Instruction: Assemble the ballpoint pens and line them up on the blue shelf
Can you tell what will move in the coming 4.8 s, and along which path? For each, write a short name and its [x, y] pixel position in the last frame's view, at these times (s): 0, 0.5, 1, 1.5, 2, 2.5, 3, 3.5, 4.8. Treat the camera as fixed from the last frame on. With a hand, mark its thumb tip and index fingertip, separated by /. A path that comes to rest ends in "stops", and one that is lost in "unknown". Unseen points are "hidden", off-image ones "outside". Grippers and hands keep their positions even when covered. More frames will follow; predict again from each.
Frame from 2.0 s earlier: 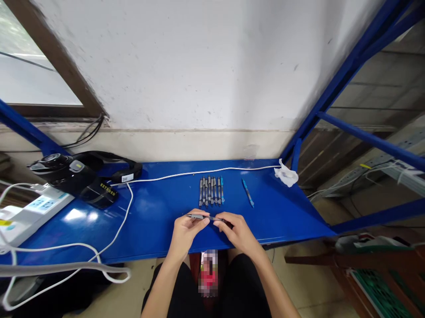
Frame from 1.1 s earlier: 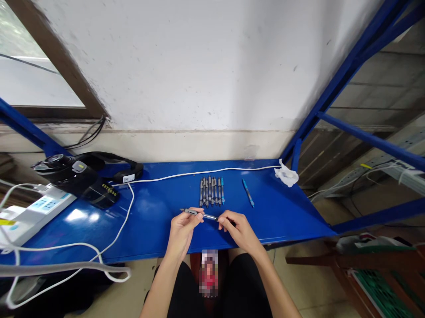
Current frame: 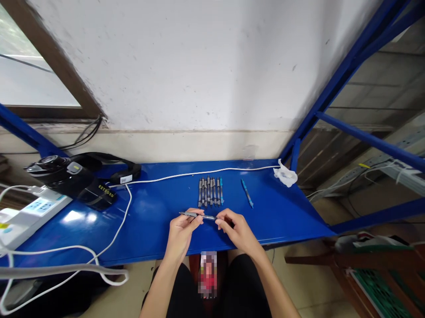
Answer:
grey ballpoint pen: [201, 216] [201, 215] [201, 216] [202, 216] [203, 216] [203, 216] [207, 219] [214, 219] [272, 207]
left hand: [202, 216]/[202, 215] [203, 217]/[202, 215] [203, 215]/[203, 213] [201, 214]/[202, 211] [202, 214]/[205, 214] [201, 215]/[204, 215] [206, 218]/[208, 218] [214, 224]/[215, 218] [209, 219]/[211, 218]
right hand: [217, 220]/[217, 224] [216, 220]/[217, 222] [217, 218]/[218, 228] [218, 217]/[220, 229] [219, 216]/[221, 232] [216, 220]/[218, 222] [223, 214]/[223, 231] [238, 202]/[229, 207] [296, 196]/[291, 205]

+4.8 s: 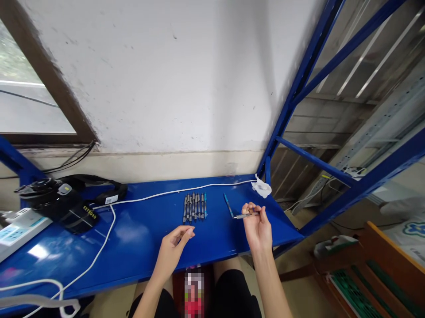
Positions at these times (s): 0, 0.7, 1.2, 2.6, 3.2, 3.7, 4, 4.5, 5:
grey ballpoint pen: [247, 215] [235, 204] [231, 203] stops
grey ballpoint pen: [185, 209] [185, 209] [185, 209] [195, 198] [194, 194] [195, 194] [193, 194] [191, 192] [192, 190]
left hand: [192, 230]/[194, 230] [193, 231]/[195, 230] [188, 204]/[187, 199] [188, 194]/[191, 192] [185, 188]/[189, 185] [186, 187]/[187, 188] [186, 186]/[187, 188] [185, 185]/[184, 186] [190, 189]/[189, 182]
right hand: [263, 203]/[260, 211] [233, 208]/[231, 204] [230, 211]/[228, 208] [226, 206]/[223, 204] [195, 197]/[194, 197] stops

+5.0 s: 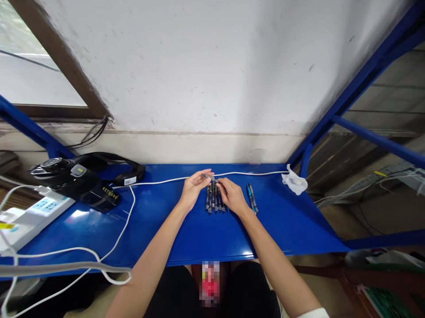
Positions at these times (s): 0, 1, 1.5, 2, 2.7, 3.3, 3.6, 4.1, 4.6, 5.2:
left hand: [212, 179]/[211, 171] [213, 178]/[208, 182] [211, 176]/[207, 180] [201, 170]/[200, 173] [200, 169]/[199, 172] [215, 180]/[214, 179] [216, 182]/[214, 179] stops

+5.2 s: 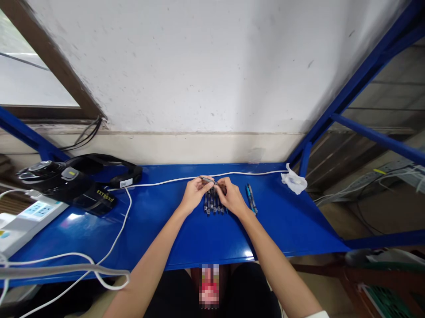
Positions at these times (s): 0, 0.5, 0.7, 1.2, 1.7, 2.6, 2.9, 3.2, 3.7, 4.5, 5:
grey ballpoint pen: [212, 181] [212, 181] [212, 181] [212, 181] [212, 181] [218, 179] [237, 176] [246, 186] [246, 188] [261, 194] [259, 197]
grey ballpoint pen: [205, 201] [205, 201] [205, 201] [205, 201] [205, 201] [205, 201] [204, 199] [202, 198] [201, 196] [205, 177] [205, 179]
left hand: [214, 184]/[213, 181] [213, 183]/[212, 181] [213, 182]/[212, 181] [212, 182]/[211, 180] [212, 181]/[210, 179] [213, 183]/[211, 180] [211, 189]/[209, 185] [205, 185]/[207, 184] [204, 190]/[205, 184] [199, 178]/[198, 174] [198, 176]/[198, 172]
right hand: [216, 187]/[216, 184] [218, 186]/[214, 188] [216, 186]/[214, 185] [216, 186]/[215, 182] [217, 185]/[215, 184] [222, 179]/[223, 181] [244, 167]/[242, 170] [257, 172]/[255, 183] [260, 174]/[257, 186] [261, 201]/[257, 191] [244, 193]/[244, 187]

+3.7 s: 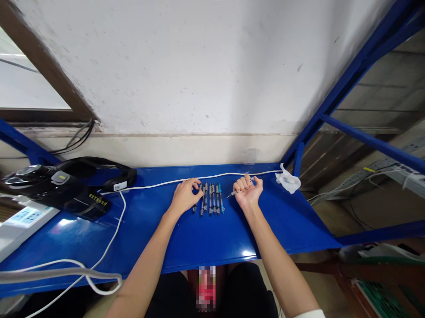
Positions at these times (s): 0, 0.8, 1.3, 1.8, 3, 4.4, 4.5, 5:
grey ballpoint pen: [241, 188] [256, 194] [254, 197] [252, 199] stops
grey ballpoint pen: [197, 198] [201, 179] [201, 180] [205, 177] [205, 181] stops
left hand: [200, 191]/[201, 185] [194, 180]/[194, 176] [194, 177]/[194, 174] [197, 176]/[196, 173] [199, 176]/[200, 175] [201, 178]/[200, 170] [201, 178]/[200, 174] [201, 177]/[200, 175]
right hand: [255, 175]/[252, 186] [256, 202]/[252, 191] [239, 193]/[239, 188] [209, 181]/[207, 180] [206, 185]/[204, 188] [206, 185]/[204, 182] stops

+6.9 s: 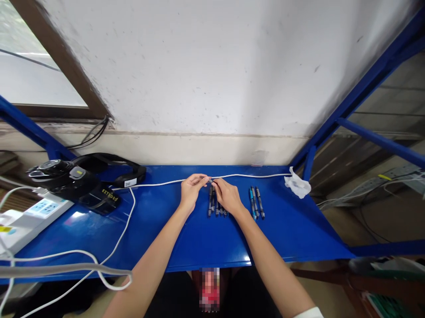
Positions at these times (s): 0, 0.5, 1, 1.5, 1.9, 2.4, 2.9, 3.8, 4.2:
grey ballpoint pen: [210, 180] [201, 178] [205, 178] [211, 179] [210, 178] [212, 180] [211, 180] [210, 178] [207, 179]
left hand: [208, 176]/[206, 177] [192, 169]/[192, 172] [197, 171]/[198, 173] [210, 180]/[208, 177] [209, 179]/[207, 176] [214, 184]/[212, 178] [212, 181]/[210, 175] [210, 179]/[207, 174] [209, 178]/[207, 174]

